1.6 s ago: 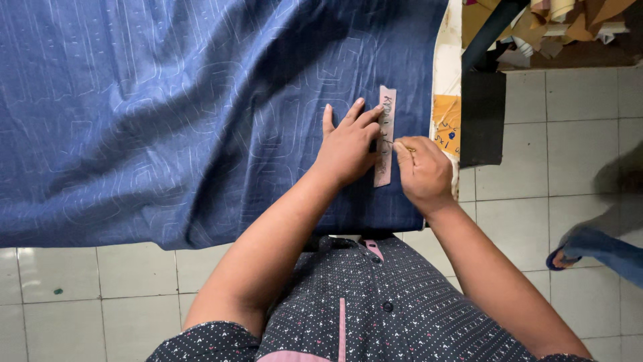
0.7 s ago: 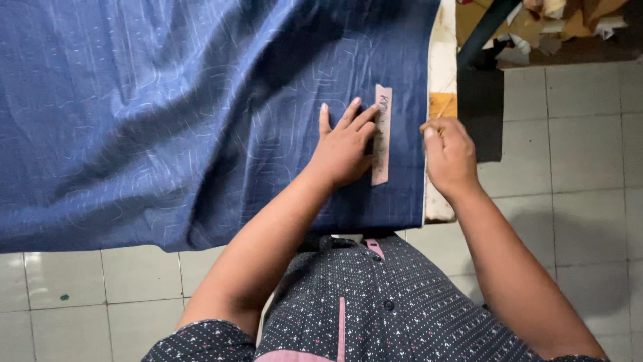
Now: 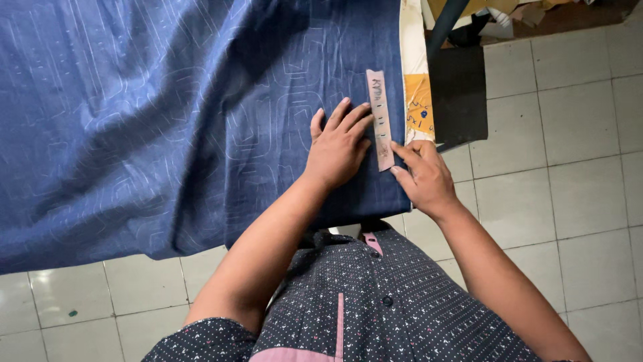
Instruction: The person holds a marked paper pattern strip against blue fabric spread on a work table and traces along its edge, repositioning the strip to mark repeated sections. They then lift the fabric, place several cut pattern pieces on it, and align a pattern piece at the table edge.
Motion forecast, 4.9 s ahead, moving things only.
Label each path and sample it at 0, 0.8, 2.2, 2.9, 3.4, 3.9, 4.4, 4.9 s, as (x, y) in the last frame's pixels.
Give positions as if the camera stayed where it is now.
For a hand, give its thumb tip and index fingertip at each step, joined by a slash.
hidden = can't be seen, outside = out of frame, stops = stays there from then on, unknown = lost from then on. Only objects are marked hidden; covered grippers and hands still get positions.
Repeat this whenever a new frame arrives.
pink paper pattern strip: (381, 121) (383, 125) (385, 125) (385, 127) (445, 156) stops
thin marking pen: hidden hidden hidden hidden hidden (394, 118) (522, 102) (539, 108)
left hand: (366, 144)/(371, 117) (377, 168)/(378, 124) (371, 153)/(379, 127) (377, 166)/(380, 130) (379, 164)/(382, 140) (402, 165)/(400, 138) (504, 187)/(495, 175) (503, 188)/(501, 176)
right hand: (393, 172)/(392, 144) (395, 175)/(395, 149) (398, 174)/(397, 145) (398, 175)/(396, 145) (408, 154)/(404, 141) (394, 121)/(395, 120) (511, 104)/(511, 103) (532, 106)/(533, 105)

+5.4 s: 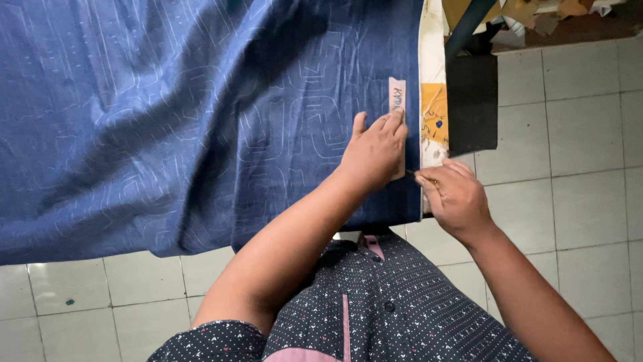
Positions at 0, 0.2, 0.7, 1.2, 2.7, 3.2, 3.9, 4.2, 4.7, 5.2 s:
pink paper pattern strip: (398, 129) (398, 129) (398, 129) (398, 129) (398, 129) (361, 106) (425, 142) (443, 159) (382, 114) (342, 69)
thin marking pen: (426, 179) (489, 199) (472, 222) (378, 150) (374, 98) hidden hidden hidden hidden hidden
large blue fabric sheet: (213, 121) (213, 121) (213, 121) (213, 121) (213, 121) (213, 121) (156, 97) (149, 93) (123, 59) (146, 58)
left hand: (388, 152)/(398, 129) (449, 164)/(459, 140) (436, 179)/(449, 142) (357, 118)/(363, 122) (345, 129)/(348, 122) (335, 117)/(339, 101) (275, 84)/(269, 51) (288, 135)/(282, 104) (297, 174)/(293, 143) (314, 153)/(319, 126)
right hand: (417, 179)/(417, 174) (495, 202)/(495, 197) (459, 217)/(461, 213) (368, 147)/(371, 144) (374, 97)/(376, 94) (351, 128)/(357, 100) (413, 177)/(411, 173) (426, 193)/(425, 186) (379, 145)/(383, 137) (337, 85)/(348, 77)

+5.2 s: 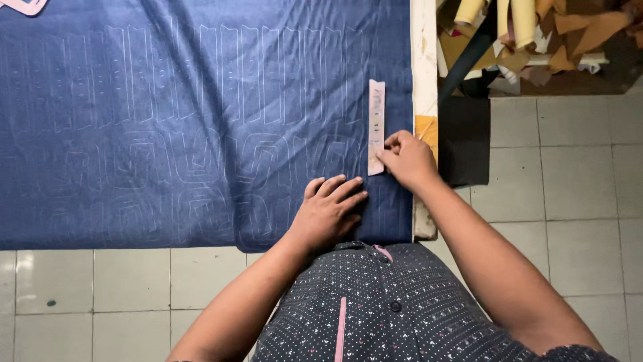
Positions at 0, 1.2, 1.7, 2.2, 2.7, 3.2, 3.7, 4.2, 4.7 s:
left hand: (356, 218)/(364, 193) (367, 169)/(370, 135) (356, 156)/(371, 137) (353, 153)/(368, 135) (365, 167)/(368, 133) (364, 168)/(370, 139) (363, 161)/(369, 137) (358, 155)/(369, 139) (362, 168)/(367, 137)
right hand: (379, 152)/(390, 145) (385, 167)/(384, 133) stops

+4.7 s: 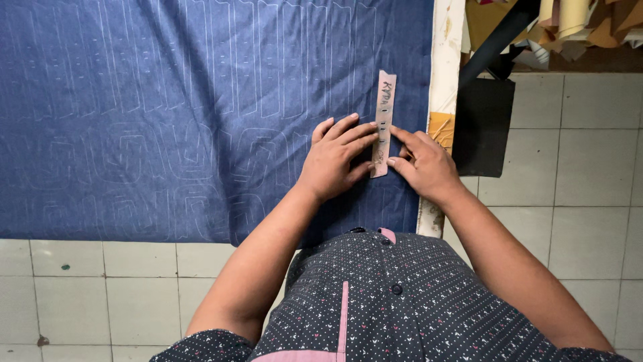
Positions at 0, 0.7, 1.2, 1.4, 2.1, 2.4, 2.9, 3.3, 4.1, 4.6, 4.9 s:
pink paper pattern strip: (383, 124) (366, 125) stops
thin marking pen: hidden hidden (382, 120) (384, 101) (412, 65) (405, 138) (400, 187) (387, 187) (391, 155) (395, 138) (396, 122)
left hand: (368, 168)/(375, 135) (373, 160)/(376, 141) (383, 170)/(381, 143) (387, 164)/(384, 146) (384, 148)/(382, 138) (371, 148)/(381, 123) (376, 144)/(385, 124) (373, 133)/(382, 128) (364, 151)/(364, 133) stops
right hand: (391, 163)/(391, 129) (410, 128)/(400, 118) (372, 125)/(375, 124) (374, 106)/(378, 107) (403, 64)/(406, 65) (395, 140)/(398, 134) (394, 191)/(393, 185) (377, 189)/(380, 182) (385, 154)/(385, 150) (390, 137)/(389, 134) (394, 121)/(393, 117)

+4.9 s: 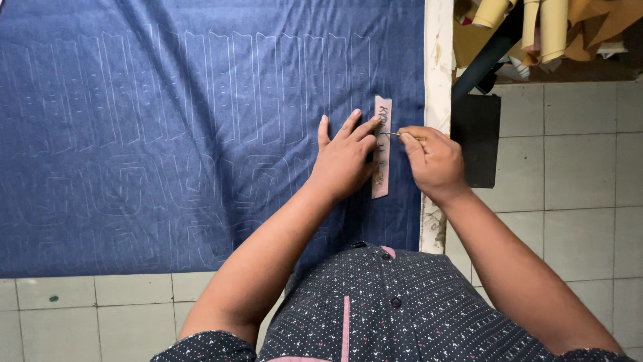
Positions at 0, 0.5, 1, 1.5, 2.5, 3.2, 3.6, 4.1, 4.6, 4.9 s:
pink paper pattern strip: (382, 147) (382, 147) (410, 157) (408, 155) (407, 154) (405, 148) stops
thin marking pen: (406, 136) (429, 162) hidden hidden hidden (443, 148) (413, 147) (418, 96) (431, 104) (433, 195)
left hand: (371, 167)/(371, 149) (375, 188)/(382, 144) (375, 169)/(394, 142) (391, 188)/(397, 148) (391, 190)/(396, 147) (398, 178)/(399, 159) (404, 191)/(400, 174) (415, 174)/(411, 160) (405, 175)/(405, 158) (401, 168)/(405, 156)
right hand: (404, 135)/(402, 131) (427, 165)/(420, 151) (409, 193)/(412, 163) (410, 191)/(411, 161) (409, 194)/(411, 161) (433, 159)/(429, 149) (407, 150)/(406, 148) (414, 99)/(413, 97) (425, 105)/(425, 104) (426, 192)/(426, 187)

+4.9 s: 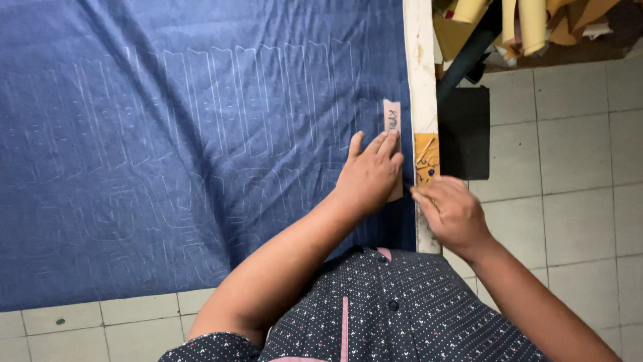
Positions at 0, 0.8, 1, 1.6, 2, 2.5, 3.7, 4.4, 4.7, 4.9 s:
pink paper pattern strip: (394, 151) (394, 151) (394, 151) (394, 151) (394, 151) (394, 151) (355, 168) (251, 323) (252, 346) (257, 346)
thin marking pen: (425, 196) (406, 205) (404, 155) (406, 175) (411, 159) (413, 142) hidden hidden hidden hidden
left hand: (391, 171)/(394, 159) (378, 155)/(388, 151) (381, 148)/(390, 149) (380, 168)/(383, 152) (379, 169)/(380, 157) (381, 172)/(382, 156) (319, 272)/(312, 247) (259, 325)/(265, 316) (257, 353)/(261, 348) (264, 358)/(264, 356)
right hand: (417, 194)/(417, 189) (397, 202)/(398, 196) (395, 158)/(396, 153) (405, 172)/(405, 167) (411, 160)/(408, 154) (412, 140)/(409, 137) (381, 206)/(385, 197) (426, 341)/(427, 341) (415, 333)/(420, 330) (395, 295)/(403, 276)

